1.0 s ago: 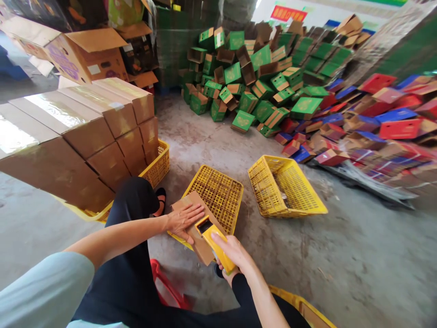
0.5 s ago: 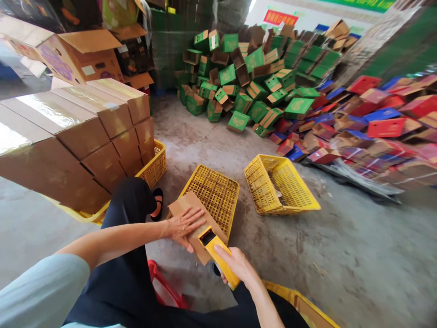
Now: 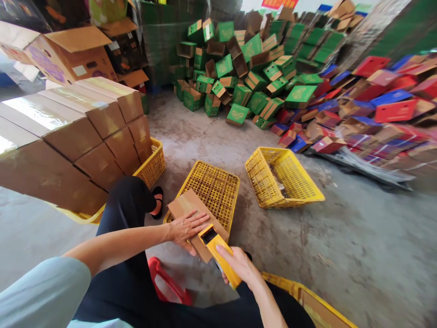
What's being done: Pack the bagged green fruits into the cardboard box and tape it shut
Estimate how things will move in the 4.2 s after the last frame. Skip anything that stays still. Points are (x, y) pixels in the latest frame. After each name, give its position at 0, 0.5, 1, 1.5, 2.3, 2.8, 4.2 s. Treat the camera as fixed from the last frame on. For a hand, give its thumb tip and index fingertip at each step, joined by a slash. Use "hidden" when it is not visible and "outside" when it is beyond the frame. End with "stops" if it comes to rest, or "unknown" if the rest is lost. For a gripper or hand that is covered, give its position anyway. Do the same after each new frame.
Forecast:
small brown cardboard box: (197, 224) (197, 225) (196, 212) (195, 205) (194, 205) (194, 207) (196, 210)
yellow tape dispenser: (220, 254) (226, 266) (218, 251) (213, 241) (215, 247) (216, 250) (226, 265)
left hand: (195, 255)/(211, 225) (195, 256)/(211, 227) (195, 238)/(208, 223) (196, 239)/(209, 214) (195, 238)/(207, 215) (197, 241)/(210, 222) (199, 241)/(212, 229)
right hand: (217, 245)/(219, 259) (222, 254)/(226, 268) (215, 239)/(216, 253) (211, 231)/(211, 242) (216, 239)/(214, 248) (215, 241)/(212, 251) (226, 257)/(224, 268)

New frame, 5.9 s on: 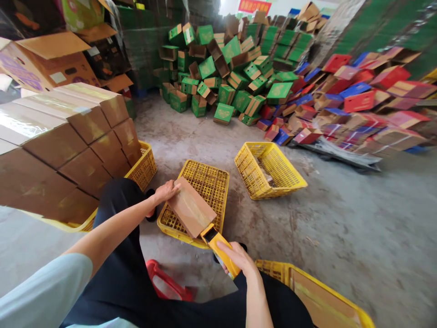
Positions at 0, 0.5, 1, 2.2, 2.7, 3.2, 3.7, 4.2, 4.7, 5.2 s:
small brown cardboard box: (190, 207) hidden hidden (184, 214) (187, 215) (186, 216) (187, 218) (196, 217) stops
yellow tape dispenser: hidden (234, 258) (207, 220) (203, 216) (204, 218) (211, 226) (217, 234) (221, 239) (230, 247) (232, 253)

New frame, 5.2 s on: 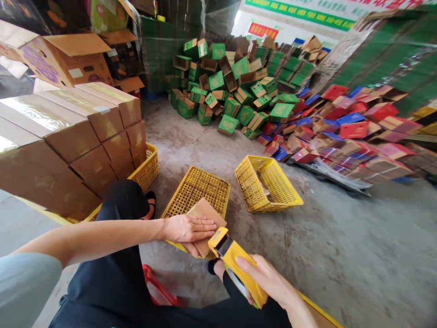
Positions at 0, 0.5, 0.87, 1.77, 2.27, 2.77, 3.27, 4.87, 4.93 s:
small brown cardboard box: (203, 227) (204, 229) (205, 228) (207, 229) (207, 229) (205, 227) (200, 215) (206, 227) (206, 227)
yellow tape dispenser: (237, 265) (244, 278) (242, 274) (256, 298) (248, 287) (238, 269) (226, 259) hidden hidden
left hand: (197, 257)/(215, 232) (197, 257)/(217, 237) (200, 262)/(222, 243) (197, 262)/(222, 242) (198, 262)/(222, 242) (200, 263)/(222, 243) (195, 252)/(213, 234) (213, 261)/(227, 226) (214, 261)/(227, 225)
right hand: (237, 255)/(232, 271) (241, 266)/(238, 281) (242, 265)/(237, 279) (258, 293)/(249, 298) (246, 280)/(243, 287) (229, 254)/(237, 277) (219, 244)/(223, 261) unknown

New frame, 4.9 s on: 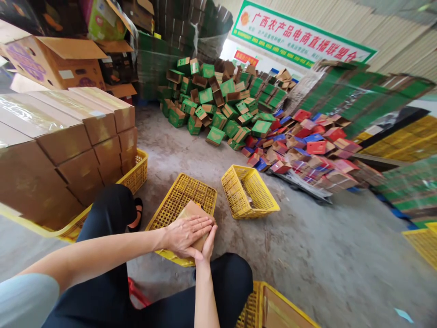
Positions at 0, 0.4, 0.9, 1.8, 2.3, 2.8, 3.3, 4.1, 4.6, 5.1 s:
left hand: (202, 259)/(214, 226) (203, 258)/(214, 225) (206, 247)/(210, 219) (193, 233)/(199, 212) (191, 238)/(200, 217) (190, 241)/(199, 218) (183, 262)/(194, 227) (192, 263)/(205, 246) (186, 260)/(205, 241) (195, 232)/(196, 206)

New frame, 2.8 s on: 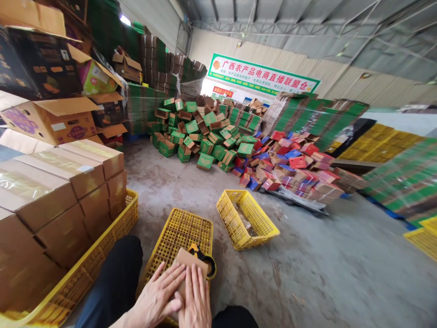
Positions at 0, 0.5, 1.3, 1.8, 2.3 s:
left hand: (181, 305)/(189, 272) outside/(183, 286) outside/(196, 312) outside/(196, 305) (186, 290)/(185, 255)
right hand: (177, 293)/(187, 268) (168, 320)/(179, 289) (173, 296)/(174, 265) (187, 273)/(187, 251) (197, 277)/(211, 263)

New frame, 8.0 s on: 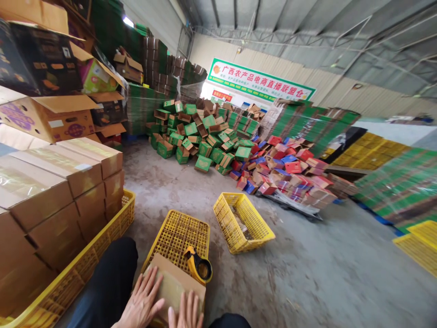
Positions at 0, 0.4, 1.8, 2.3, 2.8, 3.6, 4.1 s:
left hand: (163, 296)/(166, 273) (167, 284)/(177, 270) (157, 268)/(159, 253) (163, 323)/(168, 292) (171, 305)/(177, 283) (169, 283)/(171, 261) (168, 297)/(166, 267)

